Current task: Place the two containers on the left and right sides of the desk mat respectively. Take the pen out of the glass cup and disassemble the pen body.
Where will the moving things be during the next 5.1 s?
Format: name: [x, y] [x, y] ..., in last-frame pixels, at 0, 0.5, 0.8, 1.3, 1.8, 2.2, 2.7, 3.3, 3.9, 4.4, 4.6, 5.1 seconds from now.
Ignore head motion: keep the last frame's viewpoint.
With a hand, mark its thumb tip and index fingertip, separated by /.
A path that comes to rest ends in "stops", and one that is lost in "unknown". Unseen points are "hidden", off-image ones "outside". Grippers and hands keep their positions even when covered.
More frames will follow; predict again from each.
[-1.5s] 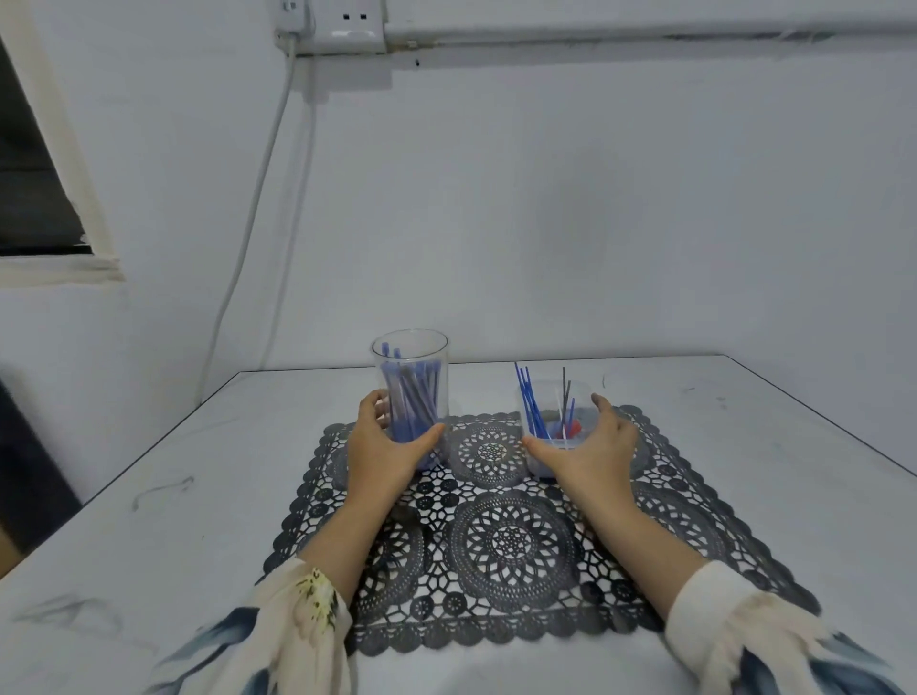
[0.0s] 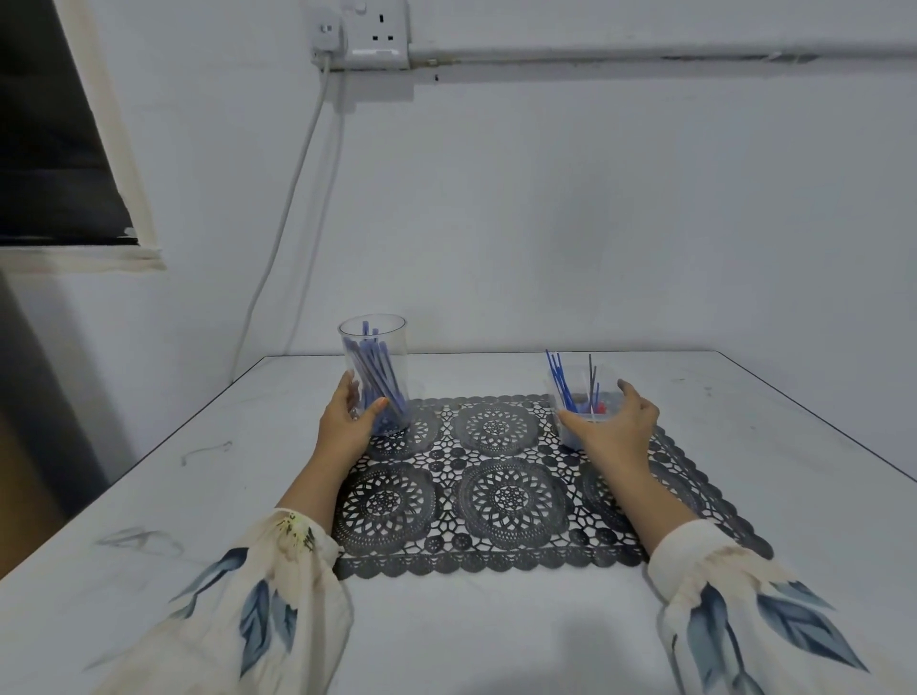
blue pen with clear barrel: hidden hidden hidden hidden hidden [375, 336] [423, 325] [437, 405] [452, 427] stops
left hand: [385, 400]/[347, 372] [373, 424]/[332, 395] [394, 431]/[356, 398] [383, 428]/[357, 403] [384, 429]/[358, 403] [383, 428]/[356, 401] [391, 373]/[343, 327] [435, 408]/[435, 397] [446, 414]/[425, 437] [450, 421]/[429, 446] stops
right hand: [559, 410]/[620, 379] [504, 383]/[513, 342] [413, 316]/[387, 308] [383, 325]/[350, 334] [373, 326]/[352, 337] [375, 293]/[356, 296] [476, 296]/[462, 285] [485, 400]/[475, 384] [494, 443]/[491, 427] [488, 440]/[477, 420] [494, 438]/[478, 418] [486, 437]/[474, 418]

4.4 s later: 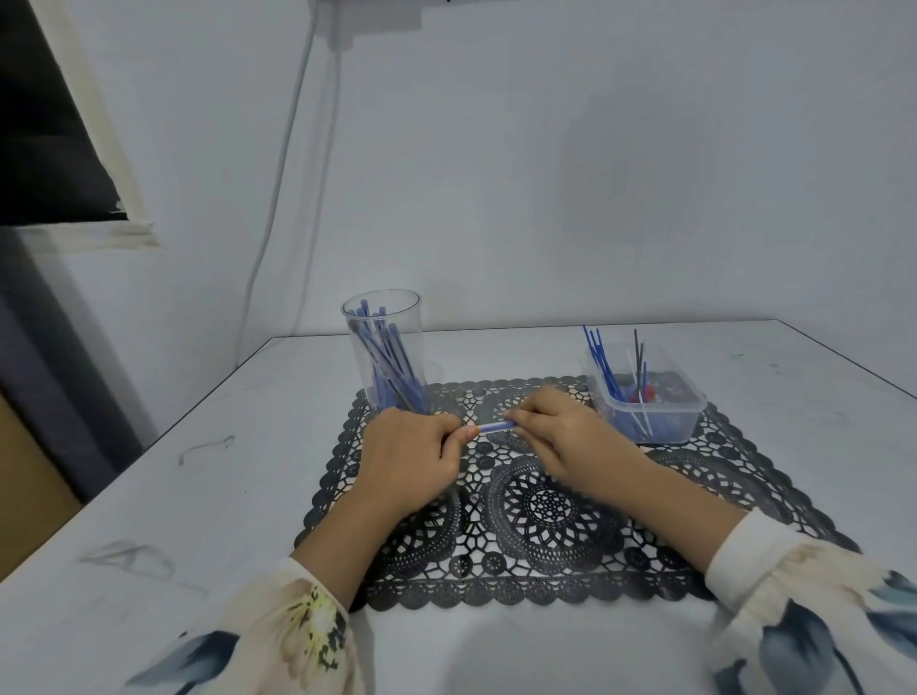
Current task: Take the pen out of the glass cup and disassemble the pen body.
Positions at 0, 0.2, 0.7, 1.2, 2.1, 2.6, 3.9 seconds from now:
blue pen with clear barrel: [477, 428] [478, 426] [476, 425] [477, 430] [466, 416] [465, 417] [452, 410]
left hand: [475, 415]/[451, 445] [476, 416]/[451, 442] [473, 417]/[447, 441] [478, 426]/[446, 448] [463, 415]/[446, 426] [465, 415]/[453, 427] [451, 408]/[433, 429]

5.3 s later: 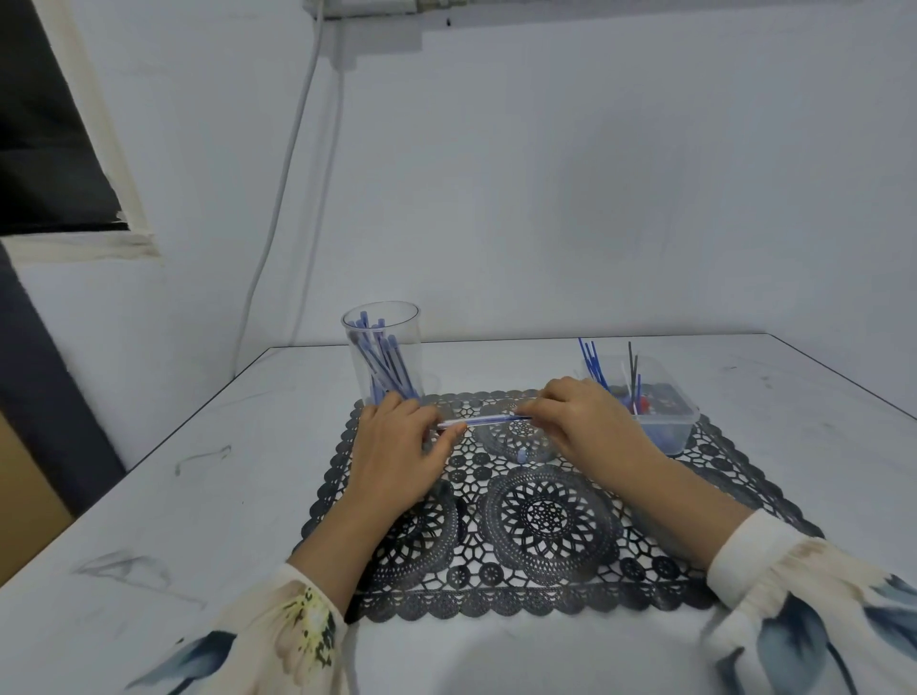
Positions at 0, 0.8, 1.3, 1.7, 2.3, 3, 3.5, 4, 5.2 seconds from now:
blue ink refill: [499, 418] [556, 396] [561, 420] [576, 431] [600, 447] [600, 447] [600, 447] [600, 447] hidden
blue ink refill: hidden hidden hidden hidden hidden [607, 375] [603, 365] [574, 343] [536, 400]
right hand: [543, 441]/[523, 415] [596, 407]/[570, 393] [572, 434]/[559, 436] [569, 431]/[558, 433] [627, 384]/[609, 372] [617, 398]/[611, 362] [612, 385]/[602, 382] [576, 354]/[563, 340] [563, 434]/[504, 387]

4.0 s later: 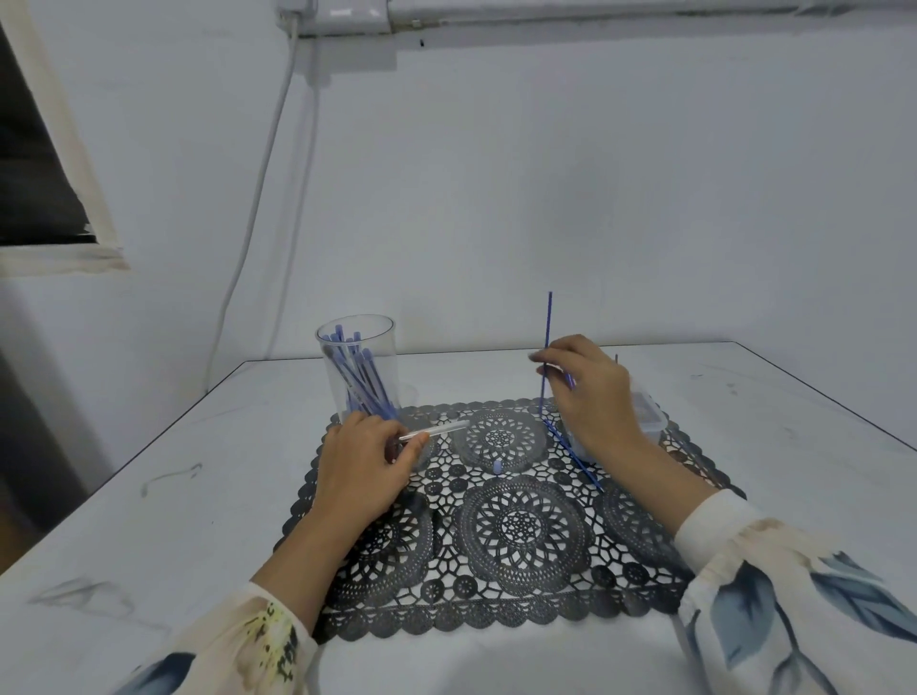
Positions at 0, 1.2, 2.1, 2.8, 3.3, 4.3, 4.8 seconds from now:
blue pen with clear barrel: [426, 433] [422, 425] [428, 427] [428, 423] [435, 425] [447, 435] [429, 430]
small blue pen tip cap: [497, 466] [497, 466] [497, 466] [497, 466] [497, 466] [497, 466] [494, 445]
blue ink refill: [546, 354] [511, 411] [511, 413] [491, 413] [472, 420] [469, 431] [453, 424]
left hand: [425, 429]/[409, 444] [423, 424]/[409, 436] [427, 426]/[411, 441] [427, 426]/[415, 424] [434, 427]/[423, 425] [448, 433]/[436, 430] [427, 427]/[418, 428]
right hand: [549, 365]/[535, 352] [538, 444]/[479, 398] [530, 454]/[481, 405] [519, 425]/[521, 404] [522, 434]/[504, 413] [504, 425]/[478, 401] [484, 460]/[479, 450]

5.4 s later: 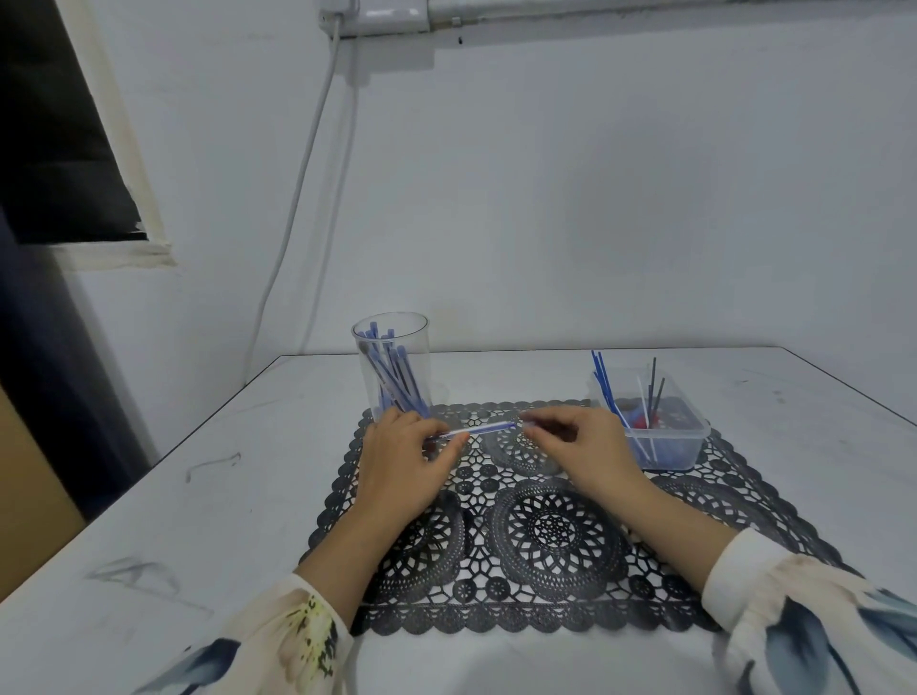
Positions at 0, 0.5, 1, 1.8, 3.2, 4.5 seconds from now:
blue pen with clear barrel: [464, 430] [471, 432] [474, 434] [477, 432] stops
left hand: [466, 427]/[453, 427] [471, 430]/[459, 425] [475, 432]/[464, 426] [477, 430]/[464, 427] [476, 427]/[456, 456] [466, 428]/[480, 420]
right hand: [524, 427]/[517, 413] [522, 431]/[513, 415] [523, 430]/[517, 412] [528, 433]/[516, 415] [532, 414]/[521, 415] [541, 405]/[537, 425]

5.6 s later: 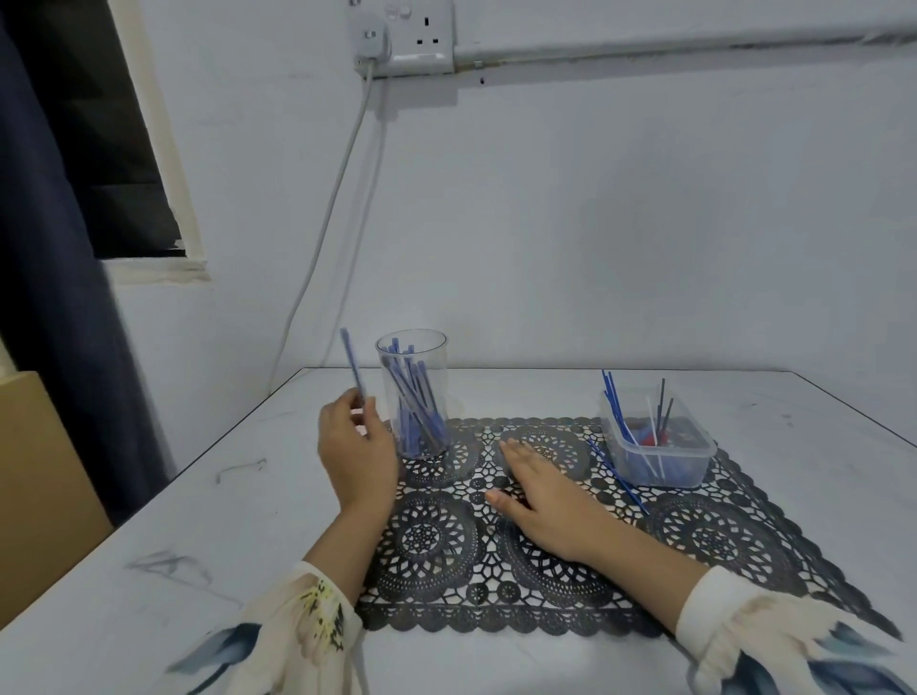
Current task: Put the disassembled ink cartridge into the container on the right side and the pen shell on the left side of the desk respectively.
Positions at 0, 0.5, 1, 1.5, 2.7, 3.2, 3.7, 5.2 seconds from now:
blue pen with clear barrel: [357, 377] [381, 435] [388, 445] hidden [379, 467] stops
blue ballpoint pen: hidden hidden hidden hidden [427, 308] [459, 346] [479, 477] [493, 476]
left hand: [368, 399]/[359, 389] [377, 444]/[382, 453] [385, 459]/[386, 455] [375, 414]/[375, 409] [426, 263]/[421, 268] [479, 342]/[480, 311] [472, 486]/[478, 470] [489, 465]/[495, 459]
right hand: [485, 491]/[498, 434] [485, 510]/[489, 451] [485, 510]/[489, 452] [482, 510]/[489, 454] [493, 510]/[488, 454] [490, 494]/[487, 460] [494, 485]/[486, 457] [513, 477]/[508, 475]

